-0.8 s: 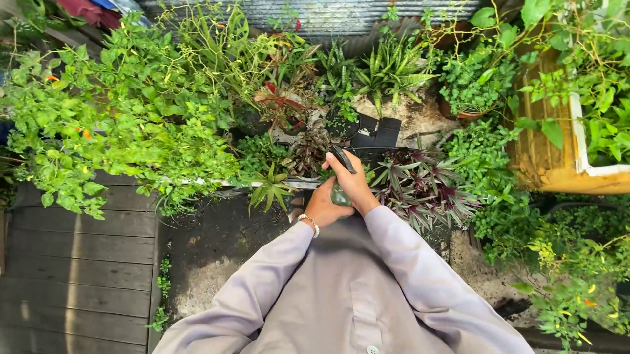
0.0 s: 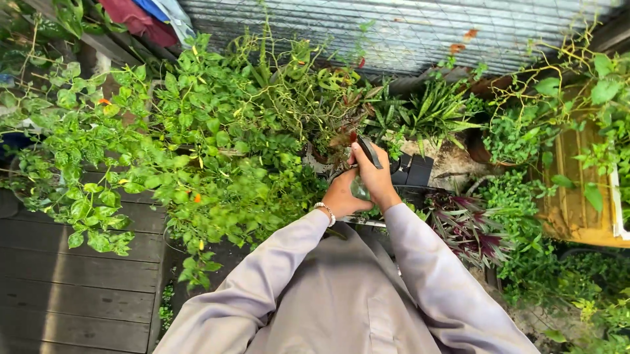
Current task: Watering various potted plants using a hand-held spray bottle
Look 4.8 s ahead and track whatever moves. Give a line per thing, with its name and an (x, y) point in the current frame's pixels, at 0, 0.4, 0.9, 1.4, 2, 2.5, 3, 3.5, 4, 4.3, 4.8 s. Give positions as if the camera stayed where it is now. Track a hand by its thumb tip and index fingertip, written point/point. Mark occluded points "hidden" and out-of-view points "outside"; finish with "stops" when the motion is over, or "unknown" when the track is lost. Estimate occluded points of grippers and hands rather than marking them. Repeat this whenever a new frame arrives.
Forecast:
green spray bottle with black trigger head: (363, 175) (342, 148) (307, 120) (281, 119) (300, 134) (350, 187) (393, 267) (416, 299) (438, 321) (432, 319) (409, 280)
left hand: (375, 204)/(368, 180) (360, 177)/(349, 155) (332, 150)/(323, 131) (309, 145)/(300, 123) (328, 163)/(317, 141) (363, 216)/(355, 190) (403, 303)/(399, 270) (420, 334)/(418, 300) (425, 346)/(433, 302) (429, 349)/(433, 311) (412, 311)/(415, 278)
right hand: (352, 143)/(348, 160) (319, 117)/(318, 133) (277, 94)/(284, 113) (244, 93)/(253, 109) (268, 112)/(275, 125) (336, 153)/(335, 170) (386, 240)/(383, 250) (414, 274)/(407, 284) (448, 300)/(444, 292) (435, 302)/(435, 295) (412, 259)/(411, 254)

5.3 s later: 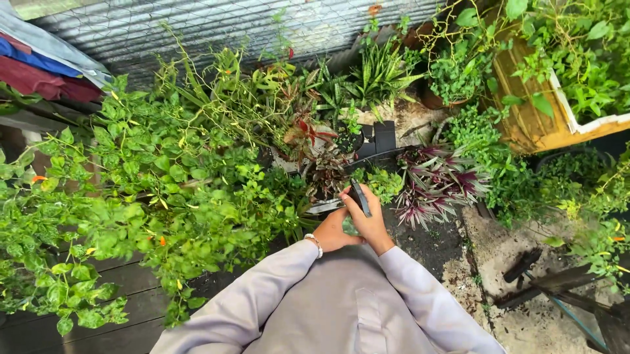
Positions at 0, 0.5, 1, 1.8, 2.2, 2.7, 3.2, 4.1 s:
green spray bottle with black trigger head: (354, 214) (341, 200) (346, 203) (388, 226) (420, 233) (418, 237) (407, 242) (438, 241)
left hand: (367, 241)/(363, 217) (357, 224)/(352, 202) (358, 230)/(356, 207) (401, 254)/(394, 231) (438, 259)/(425, 236) (437, 265)/(423, 241) (422, 272)/(411, 245) (452, 268)/(441, 240)
right hand: (344, 195)/(342, 192) (331, 177)/(328, 182) (334, 179)/(331, 186) (378, 204)/(374, 213) (404, 212)/(405, 223) (403, 217)/(402, 229) (395, 220)/(391, 232) (425, 220)/(424, 233)

